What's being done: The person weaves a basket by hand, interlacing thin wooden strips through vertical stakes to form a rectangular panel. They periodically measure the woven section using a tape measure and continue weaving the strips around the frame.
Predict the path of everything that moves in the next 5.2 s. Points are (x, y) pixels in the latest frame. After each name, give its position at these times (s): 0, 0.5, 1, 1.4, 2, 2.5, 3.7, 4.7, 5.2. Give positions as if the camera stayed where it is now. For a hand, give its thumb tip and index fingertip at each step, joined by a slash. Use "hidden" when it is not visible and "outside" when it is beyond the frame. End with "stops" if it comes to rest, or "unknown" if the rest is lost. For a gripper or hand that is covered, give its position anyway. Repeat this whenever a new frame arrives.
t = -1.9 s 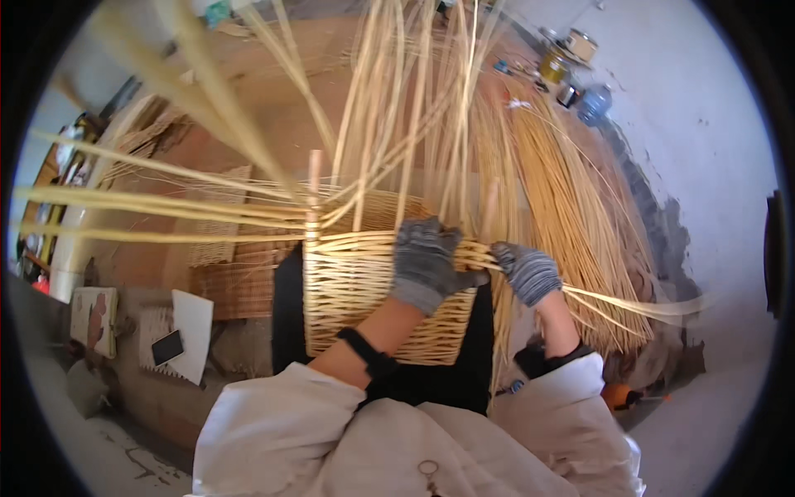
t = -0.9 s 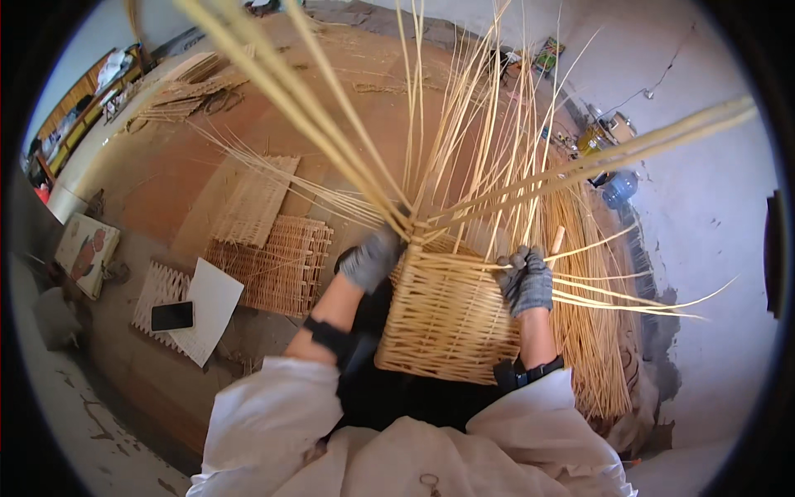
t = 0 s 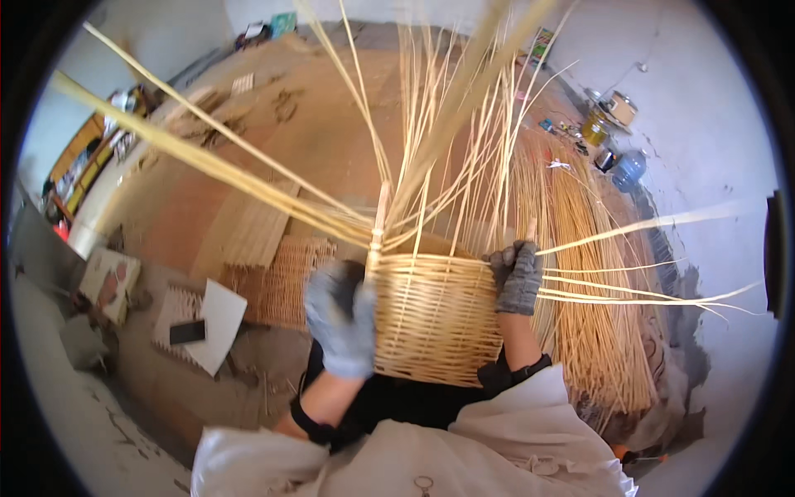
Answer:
left hand: (389, 280)/(370, 256) (443, 235)/(434, 223) (475, 254)/(442, 239) (396, 267)/(382, 255) (438, 245)/(428, 233) (430, 239)/(409, 241) (511, 324)/(510, 264) (520, 286)/(522, 278) (505, 214)/(517, 201)
right hand: (526, 241)/(513, 241) (528, 254)/(535, 251) (569, 257)/(577, 244) (410, 178)/(414, 169) (534, 225)/(521, 244) (468, 141)/(482, 128) (567, 285)/(560, 283) (520, 251)/(514, 250) (485, 261)/(492, 250)

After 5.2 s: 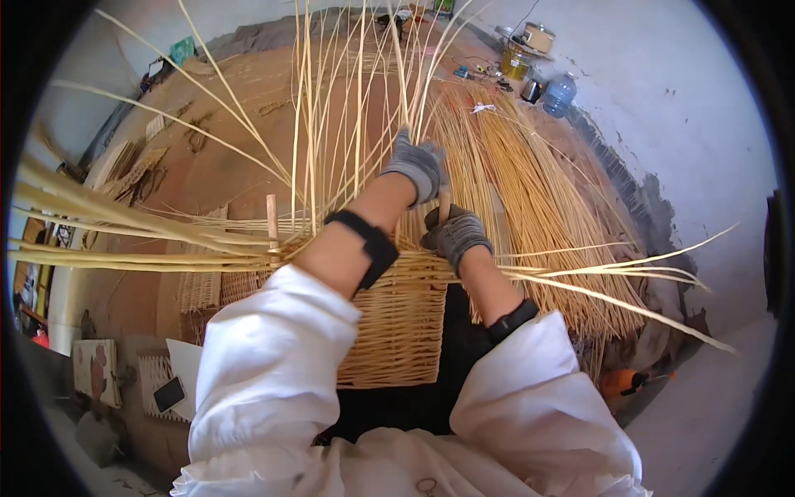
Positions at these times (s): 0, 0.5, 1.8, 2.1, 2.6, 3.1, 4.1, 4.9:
partly woven wicker basket: (370, 311) (367, 311) (362, 310) (362, 313) (392, 307) (386, 304) (375, 306) (373, 306)
left hand: (426, 183)/(436, 164) (293, 271)/(299, 256) (308, 246)/(296, 251) (327, 209)/(322, 193) (404, 230)/(379, 229) (338, 264)/(314, 247) (341, 239)/(331, 221) (359, 215)/(321, 219)
right hand: (418, 239)/(425, 225) (296, 260)/(294, 239) (433, 193)/(424, 195) (416, 212)/(412, 214) (430, 143)/(437, 113) (356, 177)/(354, 175) (418, 192)/(415, 202) (460, 180)/(452, 156)

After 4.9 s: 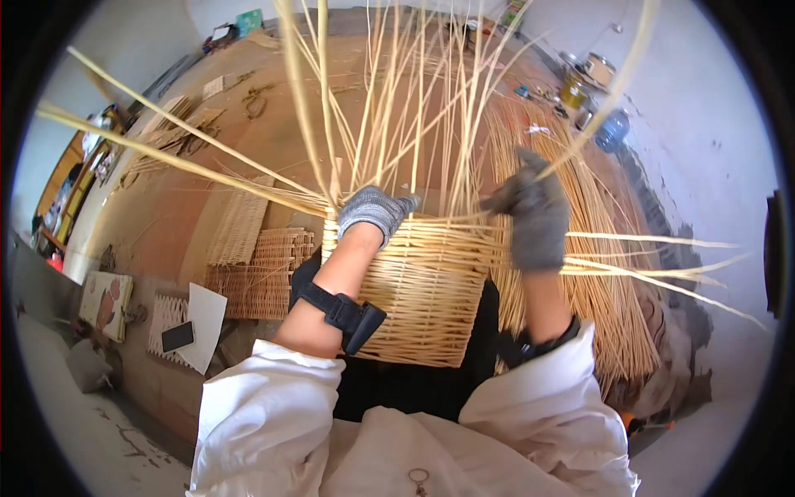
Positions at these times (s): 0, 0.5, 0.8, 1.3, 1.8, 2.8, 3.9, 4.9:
partly woven wicker basket: (410, 288) (397, 295) (429, 287) (390, 288) (393, 286) (403, 284) (419, 283) (418, 280)
left hand: (414, 201)/(376, 198) (483, 287)/(465, 232) (354, 206)/(367, 198) (317, 197)/(342, 185) (396, 235)/(372, 203) (372, 210)/(357, 213) (394, 243)/(372, 220) (406, 218)/(387, 192)
right hand: (516, 186)/(513, 162) (507, 247)/(504, 228) (512, 234)/(528, 195) (310, 237)/(312, 216) (319, 192)/(343, 199) (483, 160)/(479, 157) (561, 247)/(559, 237) (504, 187)/(507, 183)

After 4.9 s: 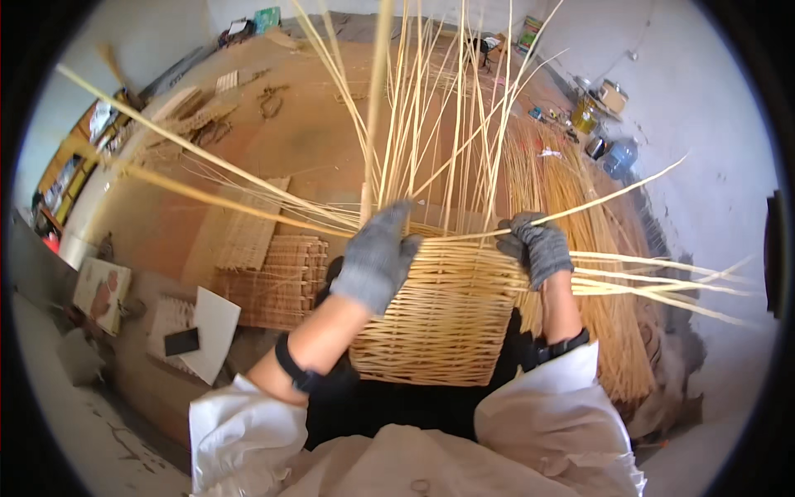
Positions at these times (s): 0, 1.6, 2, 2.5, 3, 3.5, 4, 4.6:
partly woven wicker basket: (432, 308) (422, 311) (422, 315) (432, 310) (440, 310) (425, 313) (422, 317) (416, 310)
left hand: (425, 248)/(404, 219) (509, 269)/(503, 240) (529, 273)/(520, 250) (467, 248)/(473, 247) (451, 229)/(449, 238) (438, 281)/(442, 252) (368, 272)/(357, 244) (338, 194)/(379, 208)
right hand: (518, 219)/(519, 215) (587, 258)/(580, 258) (602, 271)/(593, 255) (514, 247)/(501, 243) (496, 270)/(499, 256) (507, 255)/(505, 251) (483, 236)/(482, 226) (503, 213)/(489, 216)

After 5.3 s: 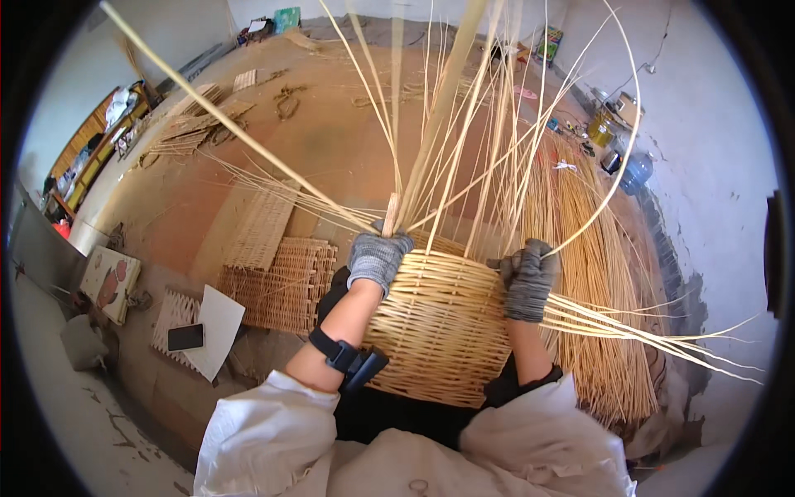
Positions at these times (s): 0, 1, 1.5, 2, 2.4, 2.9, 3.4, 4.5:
partly woven wicker basket: (432, 323) (455, 325) (442, 325) (430, 317) (444, 326) (442, 330) (442, 325) (428, 318)
left hand: (403, 238)/(391, 232) (501, 270)/(481, 244) (413, 268)/(392, 243) (402, 257)/(388, 235) (446, 238)/(437, 234) (465, 243)/(440, 235) (513, 283)/(505, 235) (381, 179)/(415, 201)
right hand: (527, 226)/(522, 223) (569, 194)/(593, 178) (448, 169)/(448, 164) (503, 183)/(492, 193) (533, 238)/(521, 239) (541, 172)/(542, 164) (588, 240)/(584, 242) (437, 239)/(436, 241)

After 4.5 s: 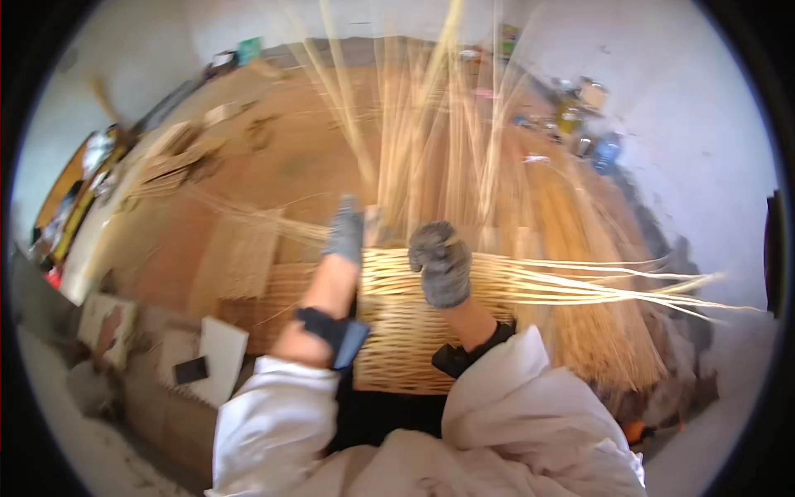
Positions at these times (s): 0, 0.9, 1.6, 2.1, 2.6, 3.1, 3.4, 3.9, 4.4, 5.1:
partly woven wicker basket: (416, 317) (425, 314) (446, 318) (428, 320) (428, 316) (431, 311) (434, 314) (430, 321) (428, 317) (437, 313)
left hand: (352, 192)/(387, 210) (385, 233)/(376, 230) (470, 233)/(452, 236) (412, 264)/(391, 236) (362, 265)/(370, 260) (396, 247)/(402, 253) (402, 248)/(400, 248) (422, 235)/(405, 228) (442, 233)/(414, 233) (499, 260)/(498, 227)
right hand: (412, 239)/(412, 241) (510, 215)/(504, 217) (537, 171)/(541, 165) (409, 221)/(410, 226) (228, 200)/(238, 204) (499, 181)/(487, 186) (542, 206)/(526, 205) (484, 224)/(475, 228) (508, 205)/(507, 188) (572, 246)/(572, 240)

